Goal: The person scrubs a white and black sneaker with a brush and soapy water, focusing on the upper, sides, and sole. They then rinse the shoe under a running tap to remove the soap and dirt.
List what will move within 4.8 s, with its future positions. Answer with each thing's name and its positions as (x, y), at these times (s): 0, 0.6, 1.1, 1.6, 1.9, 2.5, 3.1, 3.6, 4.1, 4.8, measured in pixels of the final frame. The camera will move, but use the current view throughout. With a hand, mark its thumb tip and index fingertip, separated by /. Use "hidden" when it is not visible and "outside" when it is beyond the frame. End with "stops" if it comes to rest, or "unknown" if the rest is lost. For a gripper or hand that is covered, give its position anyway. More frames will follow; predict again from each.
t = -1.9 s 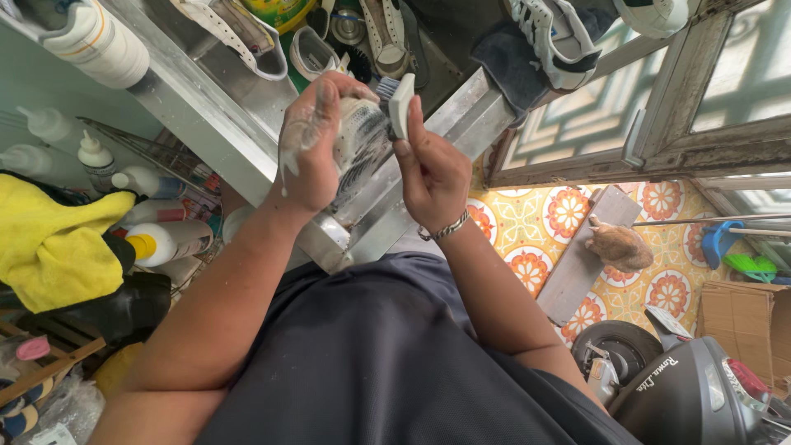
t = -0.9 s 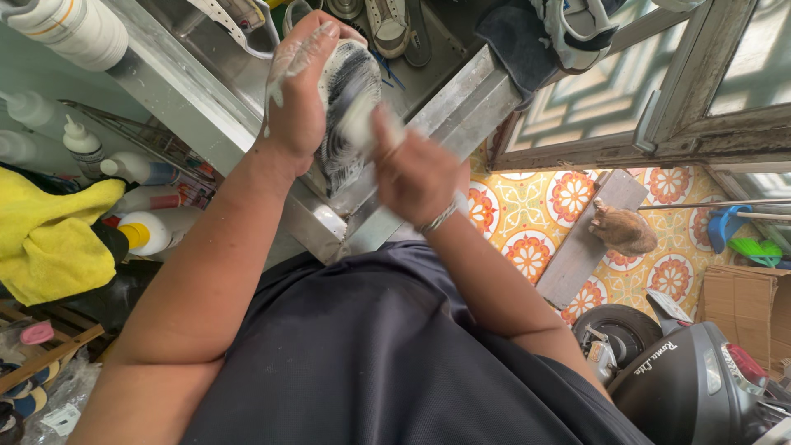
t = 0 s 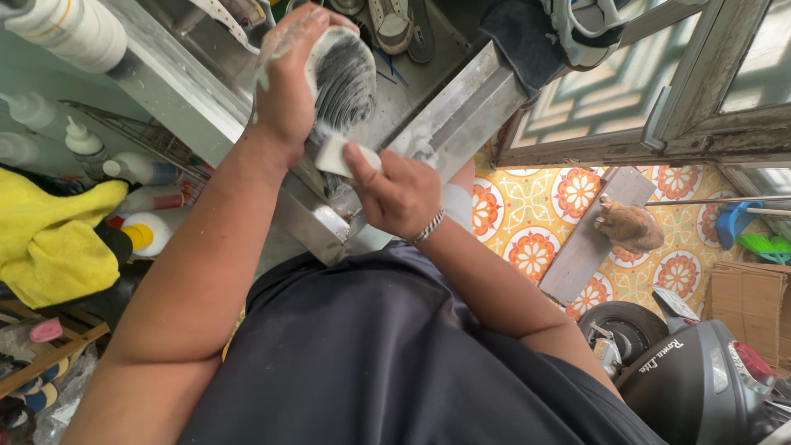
white and black sneaker: (342, 96) (341, 92) (355, 98) (352, 108) (328, 108) (256, 207) (252, 196) (281, 186) (281, 187) (285, 175)
white scrub brush: (339, 155) (339, 150) (376, 155) (379, 139) (356, 164) (327, 119) (327, 93) (355, 144) (336, 183) (337, 165)
left hand: (316, 13)/(352, 37) (310, 7)/(339, 18) (334, 24)/(342, 3) (352, 40)/(359, 40) (343, 50)/(317, 24) (220, 287)/(206, 245) (245, 268)/(217, 230) (274, 261)/(255, 211) (281, 263)/(262, 213) (294, 255)/(272, 201)
right hand: (362, 176)/(344, 145) (350, 179)/(348, 145) (377, 174)/(378, 135) (378, 165)/(385, 123) (360, 196)/(361, 155) (349, 124)/(349, 121) (350, 121)/(341, 93) (372, 172)/(355, 135) (369, 187)/(349, 169) (351, 200)/(349, 195)

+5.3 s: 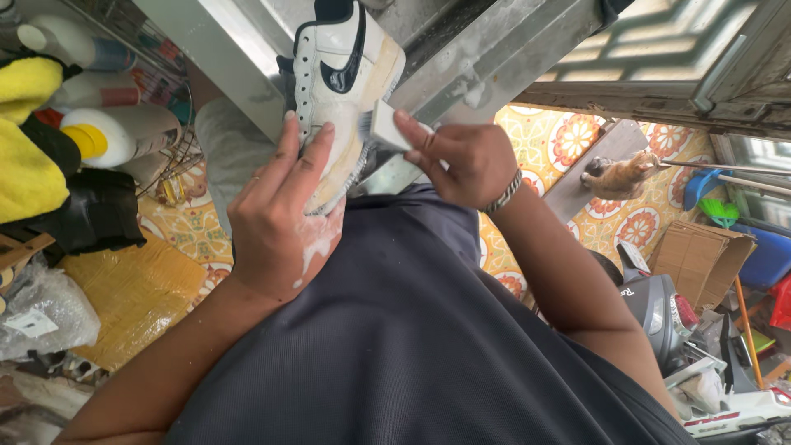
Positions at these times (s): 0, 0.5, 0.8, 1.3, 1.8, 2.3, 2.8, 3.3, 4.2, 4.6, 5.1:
white and black sneaker: (341, 99) (352, 93) (356, 95) (358, 97) (358, 103) (363, 99) (335, 117) (330, 141) (318, 137) (314, 136) (303, 123)
white scrub brush: (388, 127) (374, 166) (378, 176) (362, 199) (398, 141) (371, 178) (380, 108) (408, 76) (399, 76) (363, 135) (419, 23)
left hand: (336, 198)/(328, 126) (338, 199)/(339, 123) (341, 204)/(343, 127) (343, 190)/(302, 100) (342, 201)/(339, 126) (335, 213)/(335, 131) (320, 221)/(314, 146) (304, 246)/(300, 171) (299, 242)/(289, 163) (294, 225)/(278, 156) (264, 199)/(247, 133)
right hand: (407, 163)/(392, 122) (399, 180)/(379, 145) (402, 181)/(380, 151) (397, 199)/(370, 178) (406, 167)/(390, 152) (396, 182)/(392, 174) (414, 147)/(392, 109) (422, 115)/(412, 82) (421, 122)/(398, 76) (409, 154)/(385, 111) (436, 65)/(433, 23)

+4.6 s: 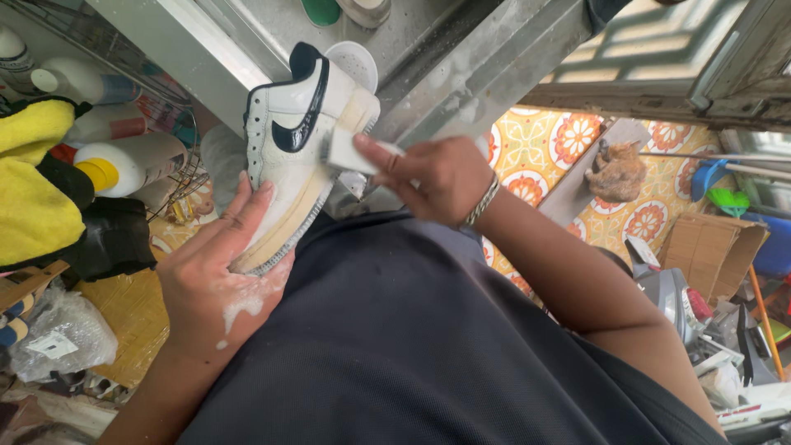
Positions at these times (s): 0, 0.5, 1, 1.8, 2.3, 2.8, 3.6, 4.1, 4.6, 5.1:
white and black sneaker: (299, 158) (287, 147) (290, 112) (333, 69) (294, 60) (350, 58) (383, 56) (332, 82) (315, 90) (316, 80)
white scrub brush: (351, 151) (397, 37) (411, 44) (446, 62) (416, 88) (481, 66) (473, 83) (350, 149) (375, 73) (332, 132)
left hand: (287, 246)/(265, 181) (256, 223)/(233, 163) (285, 171)/(263, 79) (367, 134)/outside (405, 99)/outside (415, 125)/outside (388, 128)/outside (348, 148)/(283, 86) (325, 176)/(258, 123) (322, 173)/(271, 101)
right hand: (398, 165)/(370, 126) (418, 76)/(411, 36) (347, 89)/(343, 83) (462, 108)/(463, 30) (446, 109)/(438, 69) (478, 102)/(479, 48) (479, 113)/(489, 67) (385, 156)/(366, 121) (383, 111)/(372, 62) (375, 151)/(354, 126)

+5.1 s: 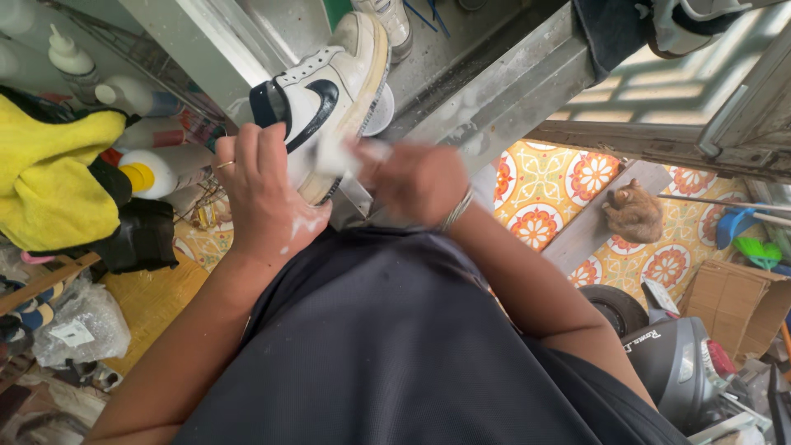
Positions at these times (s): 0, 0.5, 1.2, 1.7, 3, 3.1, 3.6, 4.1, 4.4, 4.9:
white and black sneaker: (326, 109) (323, 110) (335, 124) (337, 128) (360, 153) (362, 150) (346, 152) (353, 152) (350, 152) (346, 154)
white scrub brush: (337, 156) (360, 120) (383, 132) (388, 115) (489, 88) (474, 101) (446, 116) (459, 109) (457, 109) (436, 128)
left hand: (326, 192)/(283, 125) (320, 193)/(282, 146) (312, 200)/(290, 145) (311, 199)/(288, 149) (309, 217)/(303, 149) (306, 212)/(306, 145) (298, 209)/(289, 157) (303, 205)/(293, 160) (299, 209)/(290, 163) (300, 209)/(286, 165)
right hand: (376, 175)/(357, 151) (384, 141)/(379, 117) (407, 159)/(404, 123) (416, 149)/(408, 116) (496, 122)/(502, 99) (486, 131)/(491, 103) (457, 154)/(458, 116) (463, 148)/(460, 125) (463, 146)/(460, 122) (457, 148)/(454, 133)

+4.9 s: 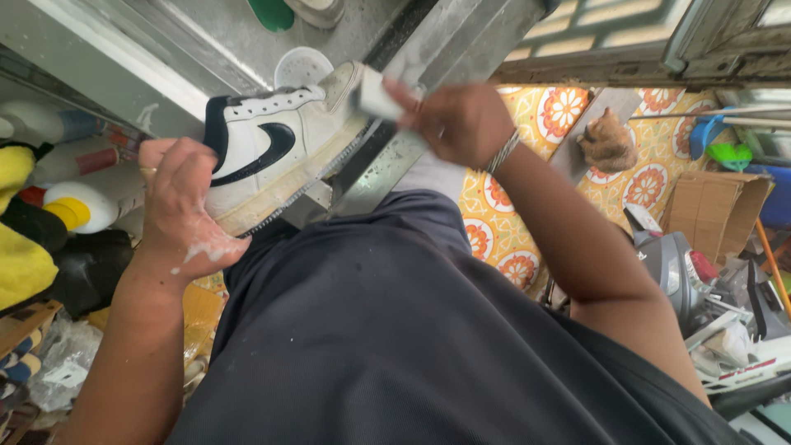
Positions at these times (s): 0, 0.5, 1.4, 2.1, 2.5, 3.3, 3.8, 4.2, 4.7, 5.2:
white and black sneaker: (287, 146) (287, 142) (292, 142) (307, 111) (314, 114) (352, 127) (395, 126) (368, 86) (324, 63) (318, 58)
white scrub brush: (378, 96) (348, 129) (345, 152) (341, 136) (369, 106) (500, 16) (443, 35) (500, 117) (449, 109) (402, 142)
left hand: (253, 215)/(221, 172) (256, 210)/(226, 166) (258, 211)/(230, 155) (311, 201)/(275, 157) (326, 199)/(287, 150) (309, 223)/(264, 125) (428, 188)/(400, 83) (414, 153)/(451, 90) (403, 143)/(431, 89) (407, 137)/(424, 81)
right hand: (406, 115)/(399, 98) (391, 144)/(373, 123) (382, 163)/(364, 127) (373, 159)/(363, 140) (376, 160)/(362, 117) (480, 72)/(496, 35) (445, 109)/(405, 64) (502, 142)/(508, 96) (473, 81)/(481, 96) (452, 98)/(460, 107)

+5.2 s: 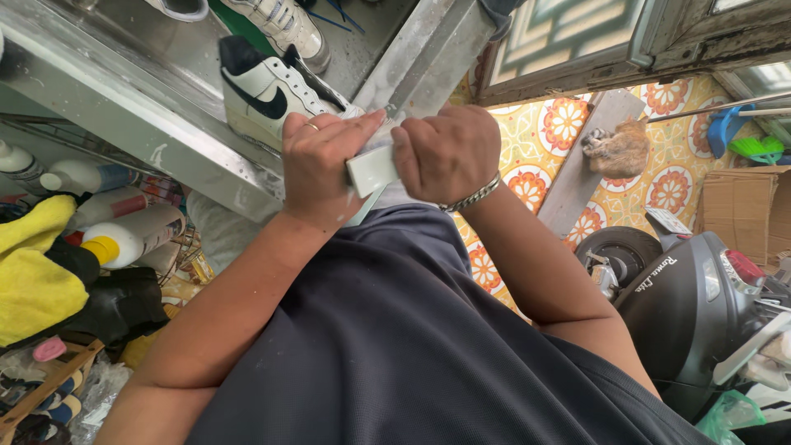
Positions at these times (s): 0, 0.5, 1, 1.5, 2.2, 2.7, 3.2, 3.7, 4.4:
white and black sneaker: (284, 105) (297, 119) (298, 113) (226, 124) (197, 146) (260, 114) (285, 115) (284, 116) (264, 115)
white scrub brush: (374, 169) (400, 143) (390, 149) (361, 18) (312, 95) (334, 147) (358, 127) (335, 153) (303, 165)
left hand: (377, 165)/(381, 114) (366, 180)/(373, 127) (356, 186)/(365, 131) (264, 176)/(223, 136) (252, 200)/(200, 168) (323, 157)/(321, 110) (329, 175)/(325, 120) (310, 199)/(302, 146) (293, 202)/(267, 156)
right hand: (416, 125)/(426, 132) (413, 121)/(421, 126) (408, 111)/(414, 117) (367, 56)/(382, 32) (337, 104)/(318, 85) (372, 168)/(356, 130) (377, 156)/(362, 113) (357, 179)/(341, 148) (337, 192)/(313, 150)

